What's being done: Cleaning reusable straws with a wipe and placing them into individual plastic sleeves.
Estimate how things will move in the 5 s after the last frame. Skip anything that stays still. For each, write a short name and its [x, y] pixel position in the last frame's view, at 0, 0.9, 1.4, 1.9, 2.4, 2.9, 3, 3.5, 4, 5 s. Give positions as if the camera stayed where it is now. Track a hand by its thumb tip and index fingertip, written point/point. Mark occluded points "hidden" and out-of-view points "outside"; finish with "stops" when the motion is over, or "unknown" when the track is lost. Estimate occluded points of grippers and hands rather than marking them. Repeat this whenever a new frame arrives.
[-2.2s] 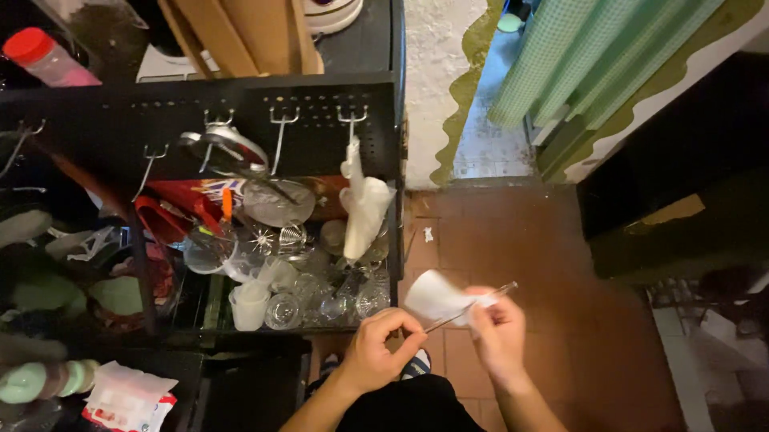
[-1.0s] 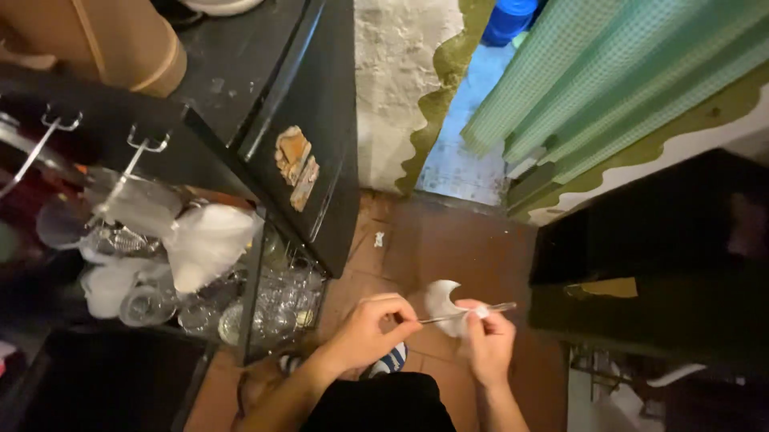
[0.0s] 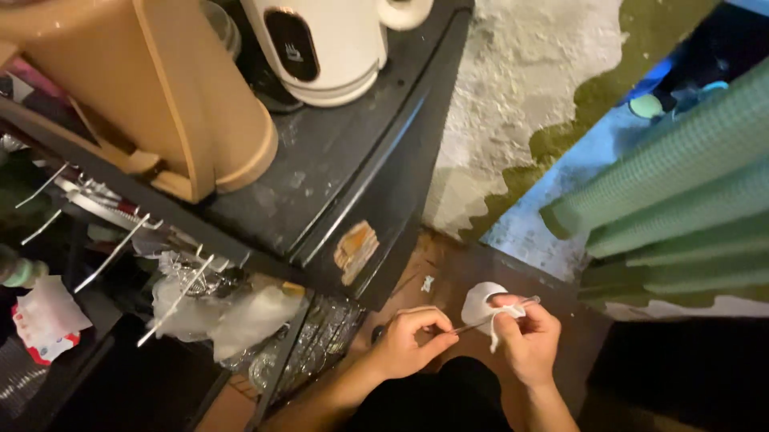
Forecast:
white wet wipe: [489, 310] [451, 222] [435, 194] [444, 184] [463, 186] [512, 218] [527, 232] [548, 261] [524, 296] outside
clear glass straw: [490, 317] [451, 221] [443, 180] [454, 170] [476, 174] [531, 198] [528, 196] [561, 248] [510, 310] [237, 422]
left hand: [454, 341]/[448, 335] [446, 245]/[444, 248] [432, 221]/[432, 218] [440, 207]/[439, 206] [459, 211]/[459, 210] [504, 236]/[502, 235] [510, 240]/[510, 240] [533, 278]/[527, 277] [488, 353]/[480, 348] outside
right hand: [504, 312]/[498, 303] [458, 215]/[446, 209] outside outside [662, 6]/[611, 13] [536, 224]/[526, 217] [558, 220]/[543, 214] [555, 262]/[546, 238] [525, 292]/[514, 286] outside

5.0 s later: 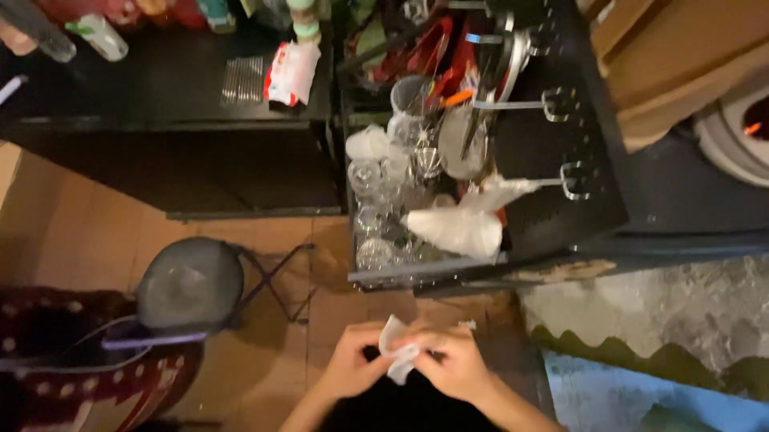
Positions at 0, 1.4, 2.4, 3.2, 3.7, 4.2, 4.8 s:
white wet wipe: [399, 349] [282, 292] [244, 227] [236, 177] [232, 166] [238, 162] [191, 109]
clear glass straw: [427, 337] [283, 238] [249, 195] [240, 138] [232, 133] [231, 139] [187, 88]
left hand: [399, 357]/[399, 349] [266, 217]/[277, 191] [237, 171]/[240, 170] [234, 110]/[232, 108] [223, 114]/[228, 112] [220, 121]/[220, 119] [171, 72]/[172, 73]
right hand: [411, 345]/[404, 337] [289, 280]/[285, 276] [255, 218]/[251, 216] [245, 170]/[248, 170] [239, 151]/[234, 155] [240, 153]/[241, 158] [196, 102]/[197, 103]

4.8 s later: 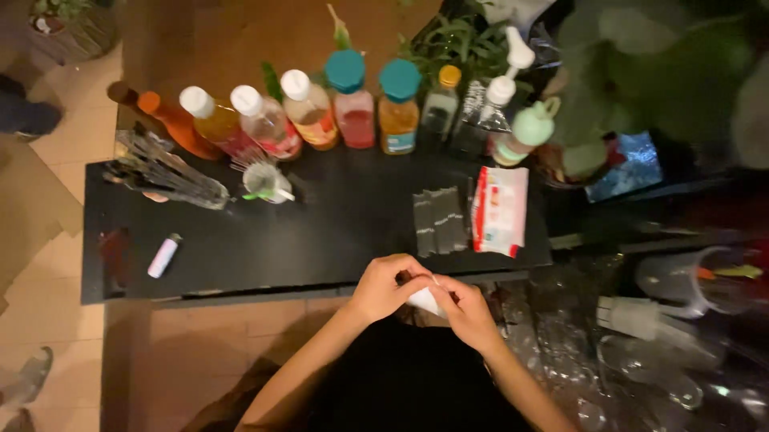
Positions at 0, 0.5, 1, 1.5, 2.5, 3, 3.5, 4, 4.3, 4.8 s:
white wet wipe: [425, 300] [400, 274] [372, 229] [385, 222] [360, 230] [368, 234] [455, 218] [477, 254] [479, 248] [462, 244]
clear glass straw: [430, 283] [358, 239] [403, 223] [381, 235] [371, 239] [381, 237] [384, 220] [420, 226] stops
left hand: [426, 281]/[422, 277] [305, 220]/[305, 232] [360, 243]/[357, 243] [359, 249]/[361, 243] [357, 243]/[360, 238] [361, 243]/[359, 240] [375, 244]/[370, 227] [426, 258]/[421, 227] [450, 254]/[439, 221] [426, 245]/[413, 223]
right hand: [433, 291]/[424, 283] [413, 262]/[394, 262] [388, 224]/[376, 212] [388, 217]/[385, 209] [368, 228]/[364, 221] [373, 233]/[372, 226] [481, 217]/[471, 203] [500, 238]/[477, 235] [498, 230]/[476, 230] [472, 226]/[454, 224]

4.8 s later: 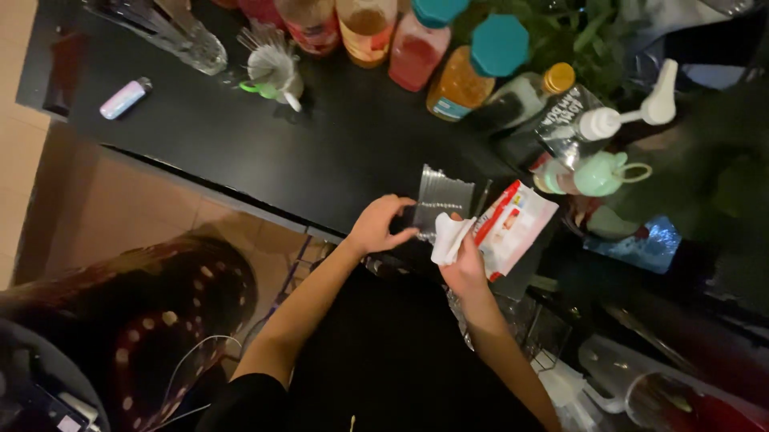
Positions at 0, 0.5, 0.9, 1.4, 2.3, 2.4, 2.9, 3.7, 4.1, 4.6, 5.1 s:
white wet wipe: [449, 238] [373, 208] [372, 227] [345, 188] [371, 155] [374, 153] [365, 152] [364, 145] [370, 143] [362, 141] [371, 138]
clear glass straw: hidden hidden [283, 41] [365, 172] [371, 166] [372, 166] [365, 164] [366, 158] [369, 154] [364, 153] [372, 151]
left hand: [415, 232]/[413, 204] [292, 91]/[281, 75] [288, 59]/[285, 51] [314, 175]/[309, 173] [372, 175]/[381, 159] [375, 172]/[382, 153] [374, 170]/[388, 146] [369, 165]/[380, 147] [368, 161]/[374, 149] stops
right hand: [468, 226]/[452, 214] [384, 189]/[383, 190] [390, 219]/[383, 208] [339, 190]/[364, 172] [370, 167]/[375, 156] [370, 167]/[371, 158] [363, 166]/[363, 153] [367, 155]/[368, 146] [372, 151]/[374, 141] [365, 152]/[366, 144] [377, 144]/[381, 137]

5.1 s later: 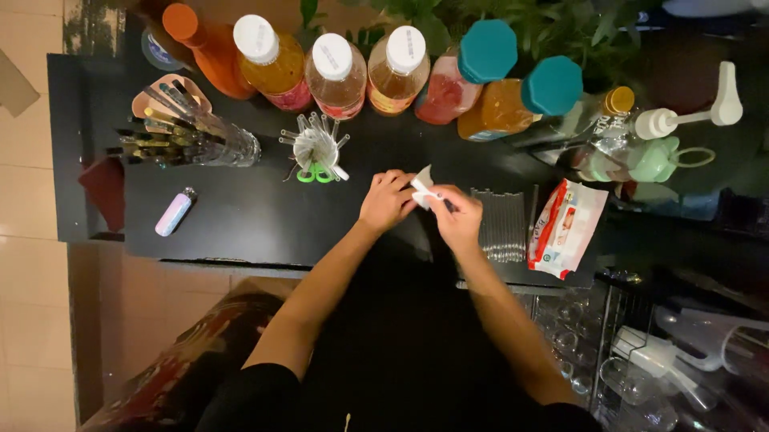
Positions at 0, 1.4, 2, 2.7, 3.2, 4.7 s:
white wet wipe: [423, 188] [418, 188] [428, 211] [532, 216] [523, 264] [491, 222]
clear glass straw: [421, 196] [424, 192] [454, 203] [450, 205] [487, 206] [487, 206]
left hand: [417, 201]/[419, 191] [417, 202]/[418, 191] [423, 227]/[419, 223] [426, 233]/[426, 232] [481, 260]/[466, 251] [379, 164]/[373, 153]
right hand: [431, 193]/[432, 185] [424, 193]/[424, 182] [436, 210]/[429, 201] [553, 225]/[543, 209] [545, 261]/[526, 256] [518, 213]/[490, 205]

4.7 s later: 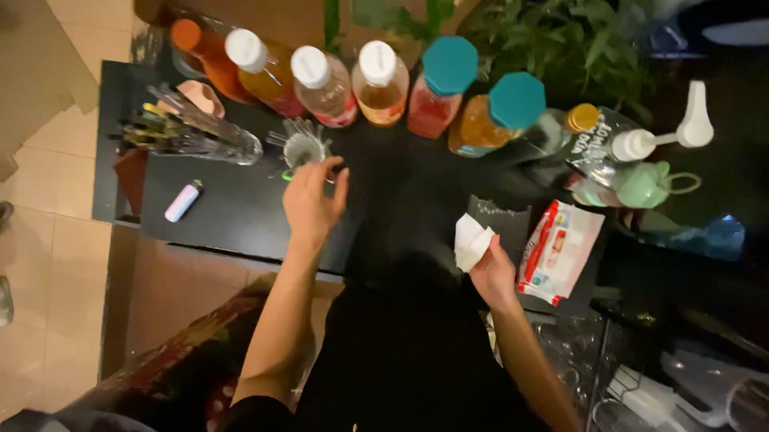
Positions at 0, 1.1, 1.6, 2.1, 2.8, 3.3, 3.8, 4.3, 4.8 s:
white wet wipe: [471, 241] [386, 210] [389, 205] [389, 200] [380, 196] [384, 193] [371, 207] [374, 200] [380, 195]
clear glass straw: hidden [396, 208] [387, 198] [379, 206] [379, 200] [380, 199] [373, 207] [374, 202] [379, 196]
left hand: [348, 172]/[341, 161] [363, 228]/[362, 217] [367, 222]/[372, 217] [370, 218]/[373, 211] [378, 212]/[381, 204] [380, 212]/[381, 203] [376, 212]/[370, 204] [374, 215]/[374, 200] [377, 203]/[375, 201]
right hand: [497, 234]/[471, 224] [402, 215]/[389, 206] [410, 210]/[394, 194] [390, 206]/[389, 198] [381, 204]/[384, 196] [386, 201]/[390, 192] [376, 211]/[377, 204] [377, 207]/[378, 199] [384, 199]/[385, 192]

